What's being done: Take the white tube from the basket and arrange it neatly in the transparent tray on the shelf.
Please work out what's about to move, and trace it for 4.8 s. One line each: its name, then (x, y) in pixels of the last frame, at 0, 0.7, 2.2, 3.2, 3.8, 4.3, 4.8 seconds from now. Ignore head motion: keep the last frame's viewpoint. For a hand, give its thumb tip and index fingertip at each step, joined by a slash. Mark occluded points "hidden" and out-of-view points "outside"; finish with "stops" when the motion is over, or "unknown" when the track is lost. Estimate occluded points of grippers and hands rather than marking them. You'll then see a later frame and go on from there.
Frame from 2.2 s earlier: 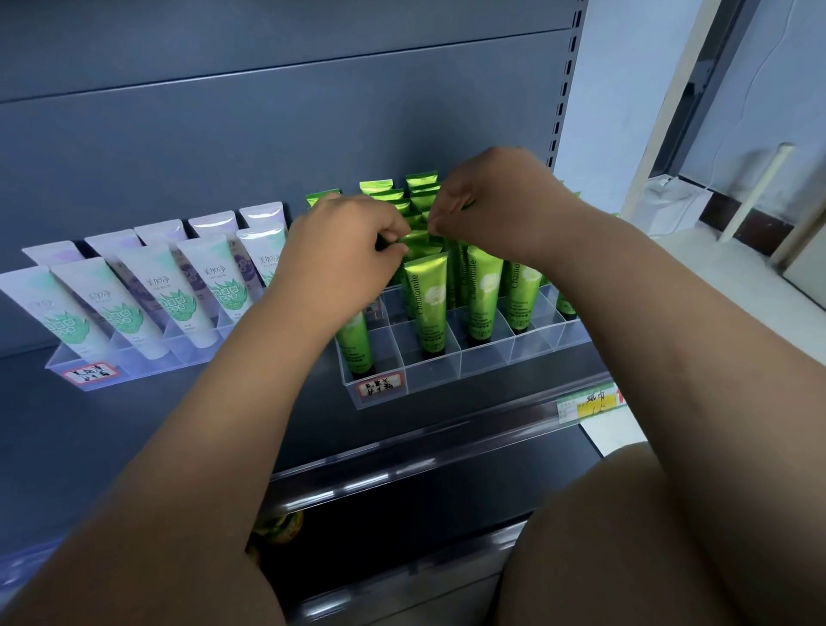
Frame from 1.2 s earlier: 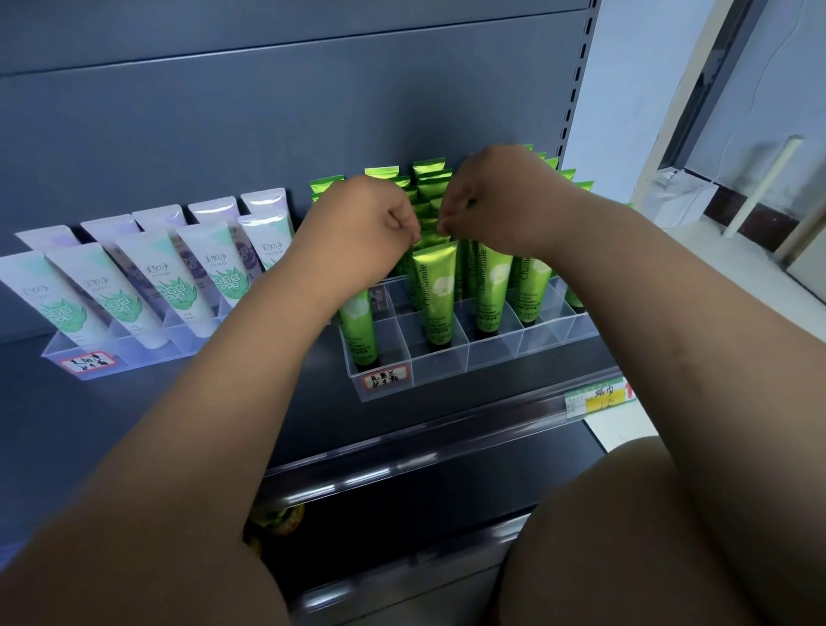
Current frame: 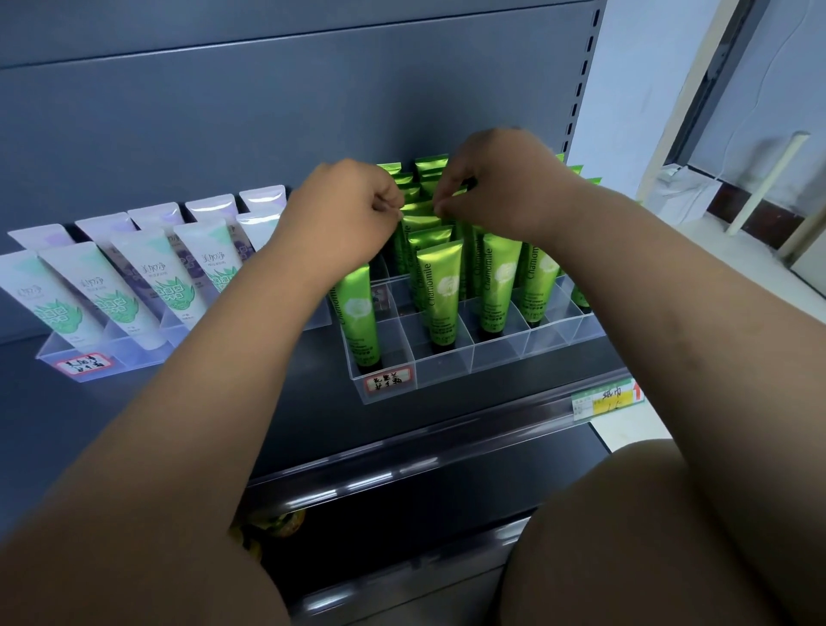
left hand: (391, 211)/(404, 210) (396, 214)/(398, 220) (365, 185)/(372, 192) (388, 182)/(397, 185) (385, 182)/(398, 187) (386, 182)/(393, 184) (353, 162)/(327, 170)
right hand: (441, 198)/(435, 200) (442, 200)/(431, 201) (452, 182)/(437, 184) (414, 165)/(409, 174) (419, 168)/(413, 174) (423, 163)/(418, 173) (373, 173)/(394, 145)

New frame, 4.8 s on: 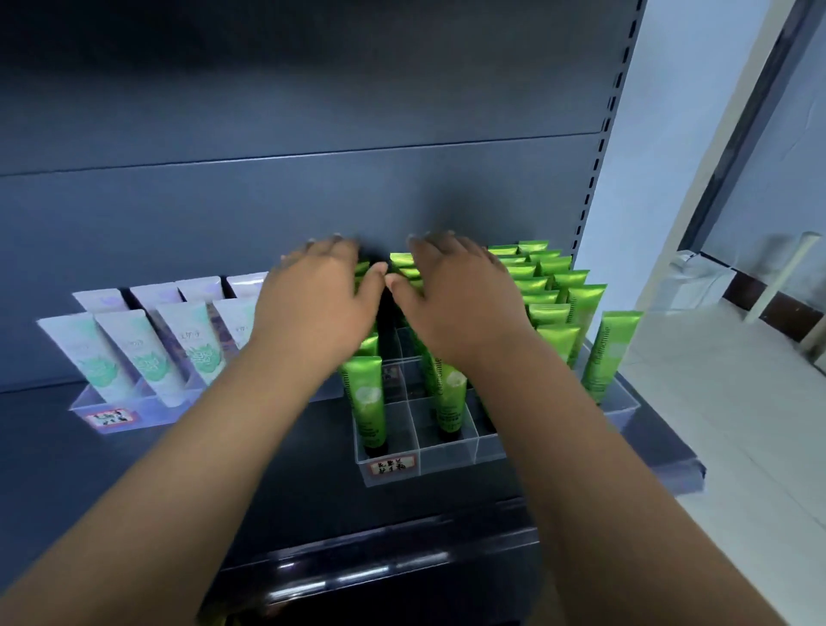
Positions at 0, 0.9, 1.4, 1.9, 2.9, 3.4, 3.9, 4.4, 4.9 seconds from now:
left hand: (380, 265)/(355, 266) (473, 300)/(430, 294) (510, 316)/(503, 296) (490, 307)/(496, 309) (472, 295)/(481, 292) (476, 302)/(484, 299) (468, 269)/(475, 275) (450, 282)/(466, 282) (470, 288)/(482, 289)
right hand: (396, 276)/(417, 249) (536, 316)/(534, 279) (545, 313)/(528, 289) (543, 300)/(527, 311) (510, 284)/(500, 296) (513, 287)/(502, 296) (510, 285)/(498, 296) (493, 265)/(486, 273) (496, 270)/(486, 277)

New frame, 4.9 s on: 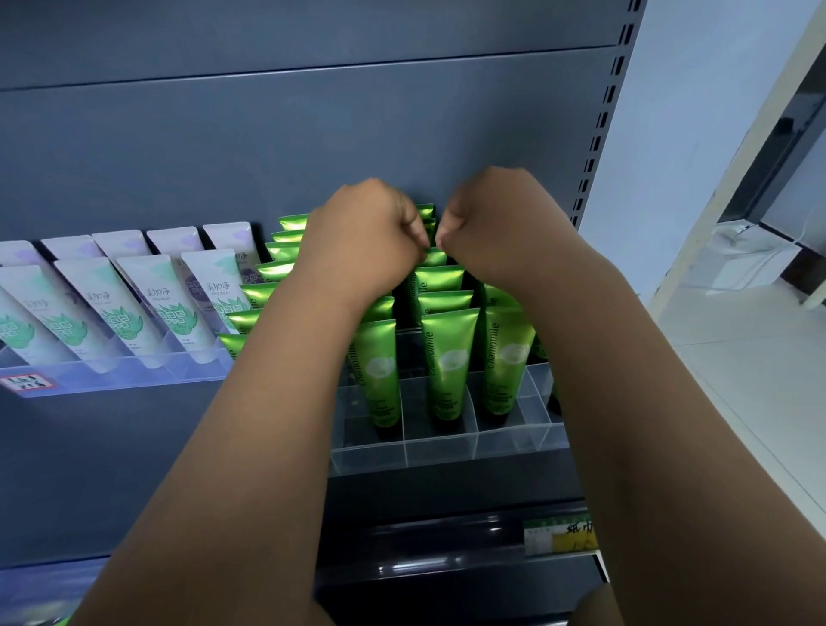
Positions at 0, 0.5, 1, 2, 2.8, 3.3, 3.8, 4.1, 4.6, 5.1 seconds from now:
left hand: (420, 253)/(429, 254) (439, 255)/(444, 246) (421, 249)/(436, 250) (392, 218)/(408, 224) (398, 221)/(414, 219) (418, 224)/(431, 226) (409, 228)/(428, 226) (410, 227)/(429, 232) (411, 223)/(428, 224) (403, 156)/(404, 170)
right hand: (454, 230)/(441, 239) (463, 229)/(450, 241) (472, 226)/(468, 241) (456, 212)/(447, 220) (447, 215)/(435, 214) (456, 208)/(442, 207) (466, 207)/(451, 203) (466, 207)/(455, 206) (473, 216)/(456, 214) (442, 159)/(445, 153)

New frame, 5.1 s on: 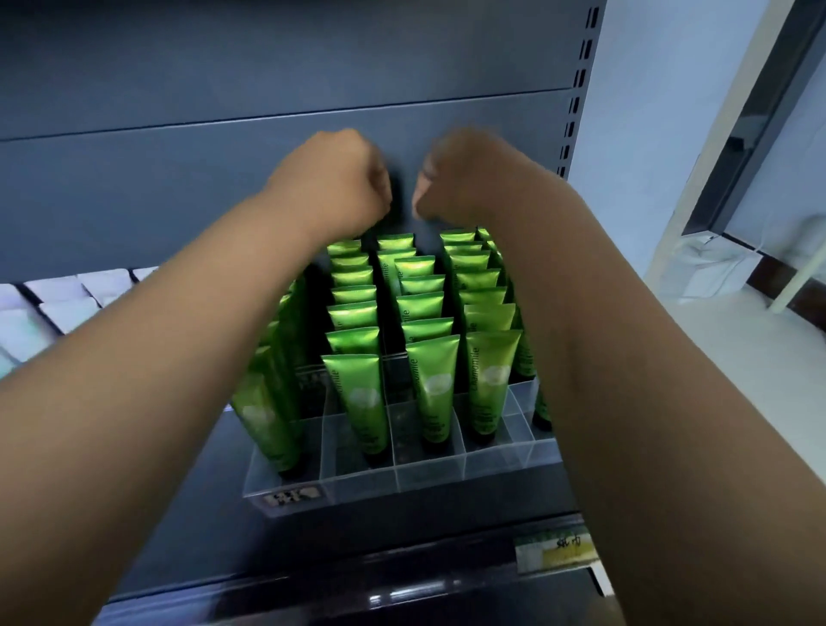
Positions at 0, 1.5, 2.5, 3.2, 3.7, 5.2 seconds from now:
green cosmetic tube: (392, 261) (403, 254) (411, 252) (413, 254) (413, 254) hidden
left hand: (382, 194)/(384, 206) (399, 242)/(405, 240) (404, 215)/(395, 213) (404, 214)/(397, 221) (403, 213)/(404, 216) (478, 331)/(487, 337)
right hand: (419, 195)/(422, 188) (430, 244)/(431, 221) (425, 218)/(418, 208) (437, 212)/(432, 210) (436, 223)/(441, 222) (523, 329)/(517, 334)

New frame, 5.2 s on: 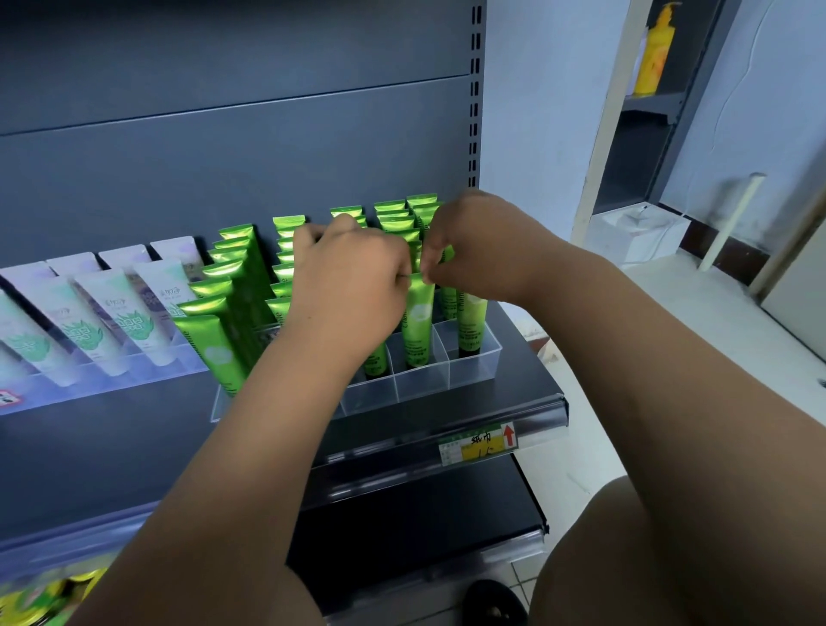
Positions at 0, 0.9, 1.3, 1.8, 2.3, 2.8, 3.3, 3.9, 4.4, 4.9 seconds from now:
left hand: (390, 271)/(398, 276) (387, 235)/(393, 236) (405, 262)/(403, 250) (393, 250)/(401, 252) (394, 257)/(399, 263) (396, 258)/(404, 265) (386, 231)/(389, 237) (389, 245)/(391, 238) (393, 254)/(397, 246) (383, 201)/(381, 212)
right hand: (427, 268)/(423, 273) (433, 231)/(429, 236) (422, 247)/(422, 245) (424, 246)/(422, 247) (417, 243)/(418, 246) (413, 248)/(421, 254) (427, 215)/(422, 223) (422, 237)/(414, 236) (421, 233)/(416, 235) (426, 209)/(416, 213)

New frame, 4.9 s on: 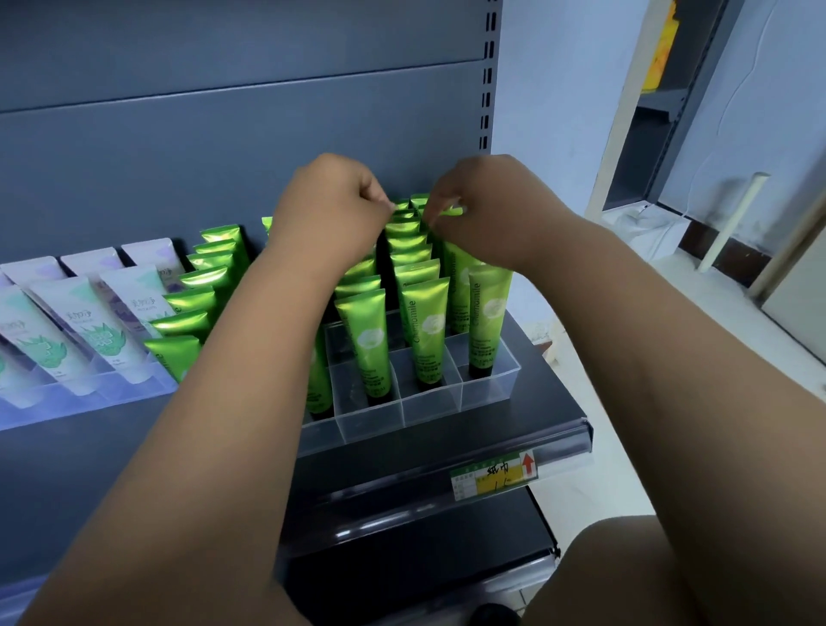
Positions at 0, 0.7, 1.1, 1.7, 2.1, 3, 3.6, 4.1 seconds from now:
left hand: (388, 202)/(386, 214) (401, 243)/(425, 221) (395, 248)/(401, 241) (399, 241)/(402, 235) (401, 247)/(406, 241) (450, 215)/(453, 224) (472, 263)/(487, 264) (471, 269)/(488, 271)
right hand: (438, 212)/(425, 216) (425, 217)/(417, 226) (435, 204)/(429, 213) (437, 206)/(426, 211) (437, 207)/(425, 209) (481, 218)/(469, 219) (511, 265)/(497, 263) (510, 261)/(494, 264)

